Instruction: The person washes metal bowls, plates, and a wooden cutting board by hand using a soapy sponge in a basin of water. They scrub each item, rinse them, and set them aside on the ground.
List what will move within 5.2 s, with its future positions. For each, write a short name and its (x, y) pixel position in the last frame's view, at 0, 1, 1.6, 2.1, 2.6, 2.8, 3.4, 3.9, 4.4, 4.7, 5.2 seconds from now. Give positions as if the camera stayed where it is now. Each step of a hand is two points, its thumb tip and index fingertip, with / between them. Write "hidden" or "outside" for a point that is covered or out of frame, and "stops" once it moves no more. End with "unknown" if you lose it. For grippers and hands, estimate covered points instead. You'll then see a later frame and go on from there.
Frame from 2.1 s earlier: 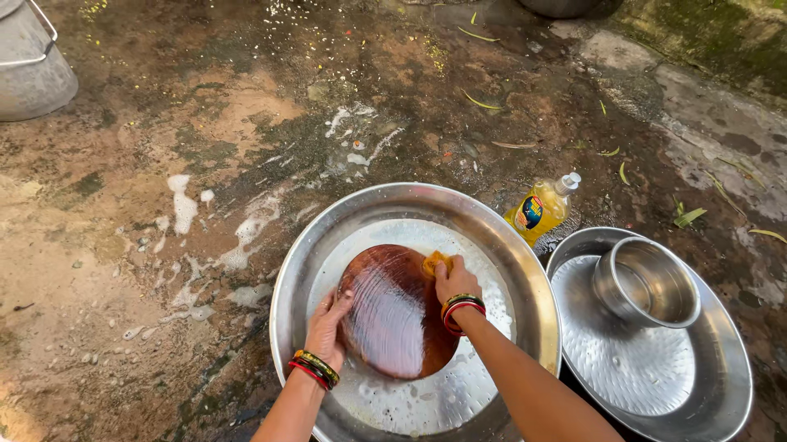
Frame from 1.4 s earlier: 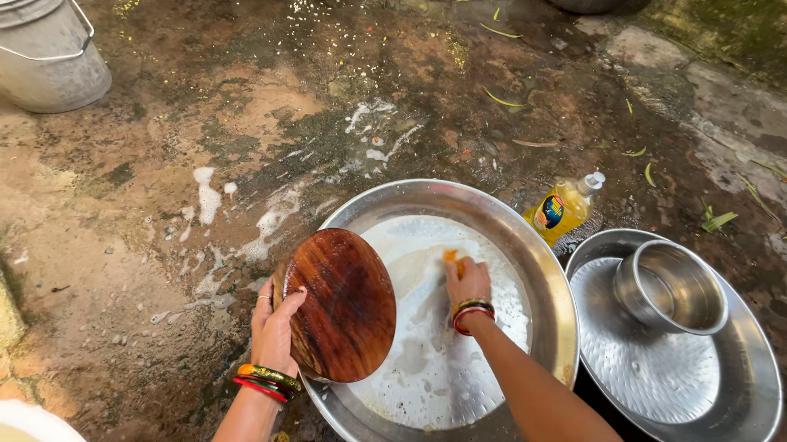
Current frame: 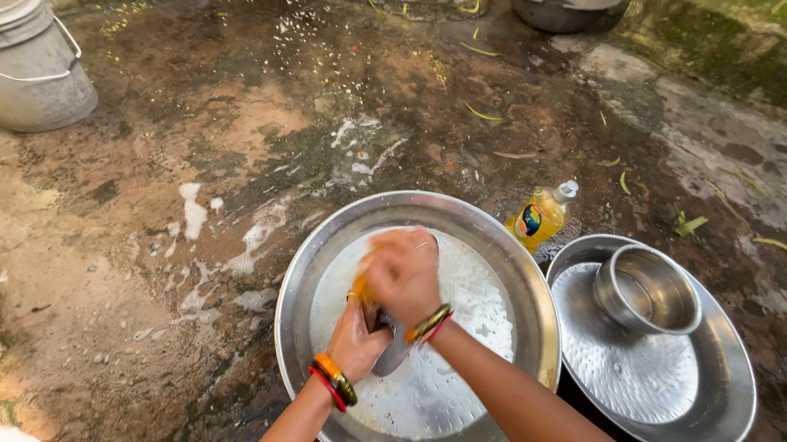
round wooden cutting board: (384, 322) (398, 291) (399, 289) (380, 301) (395, 291) (374, 316) (359, 323) (374, 321) (344, 266) (237, 280) (223, 282)
orange-yellow scrubbing sponge: (363, 286) (442, 234) (436, 234) (411, 291) (457, 295) (455, 298) (376, 273) (344, 291) (410, 290) stops
left hand: (391, 332)/(379, 280) (395, 348)/(379, 316) (396, 347)/(384, 300) (372, 316)/(366, 288) (346, 291)/(338, 279) (320, 289)/(318, 281) (322, 309)/(317, 283) (349, 299)/(337, 293) (326, 303)/(318, 263) (269, 298)/(280, 266) (272, 304)/(284, 267)
right hand: (377, 263)/(373, 268) (447, 228)/(434, 244) (444, 226)/(431, 245) (425, 274)/(430, 270) (449, 269)/(452, 267) (432, 277)/(437, 275) (386, 288)/(382, 273) (361, 304)/(359, 285) (422, 292)/(423, 284) (420, 292)/(421, 283) (421, 304)/(418, 288)

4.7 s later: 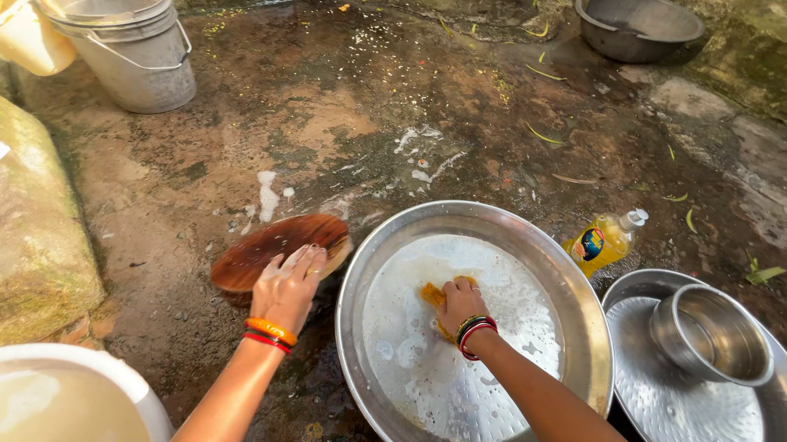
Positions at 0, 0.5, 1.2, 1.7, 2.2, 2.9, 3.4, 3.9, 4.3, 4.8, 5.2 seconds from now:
orange-yellow scrubbing sponge: (437, 298) (435, 303) (442, 310) (433, 276) (351, 237) (427, 199) (342, 247) (377, 214) (447, 191) (344, 228) (359, 221)
left hand: (305, 278)/(319, 250) (304, 286)/(320, 254) (375, 275)/(379, 246) (349, 268)/(343, 235) (356, 253)/(344, 237) (367, 268)/(345, 247) (364, 267)/(345, 234) (361, 286)/(347, 248) (362, 309)/(341, 269) (352, 305)/(326, 263) (349, 306)/(328, 262)
right hand: (445, 301)/(447, 291) (444, 312)/(443, 296) (446, 307)/(462, 272) (438, 294)/(435, 276) (361, 238)/(363, 226) (434, 196)/(436, 199) (352, 228)/(353, 235) (388, 202)/(389, 207) (454, 183)/(455, 189) (351, 218)/(354, 225) (369, 205)/(374, 212)

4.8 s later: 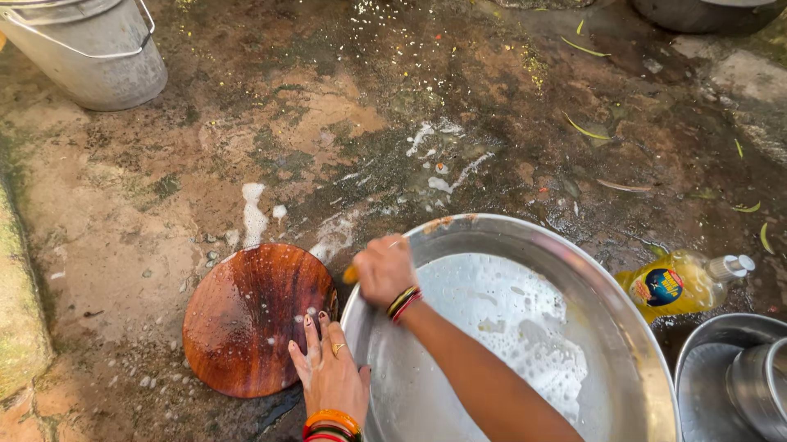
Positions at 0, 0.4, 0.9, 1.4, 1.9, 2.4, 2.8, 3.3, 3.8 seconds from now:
orange-yellow scrubbing sponge: (352, 274) (370, 261) (400, 239) (331, 338) (396, 307) (497, 363) stops
yellow dish soap bottle: (676, 285) (676, 285) (676, 285) (676, 285) (676, 285) (676, 285) (676, 285) (637, 274) (533, 357)
left hand: (366, 374)/(332, 322) (363, 375)/(335, 319) (367, 397)/(331, 349) (360, 383)/(333, 336) (363, 379)/(340, 345) (351, 367)/(341, 323) (451, 327)/(452, 305) (491, 350)/(501, 339) (519, 324)/(512, 281)
right hand: (361, 264)/(364, 270) (381, 244)/(387, 249) (404, 227)/(409, 235) (334, 333)/(329, 327) (391, 302)/(374, 279) (495, 355)/(490, 348) (637, 288)/(682, 292) (610, 277)/(646, 258) (496, 355)/(506, 302)

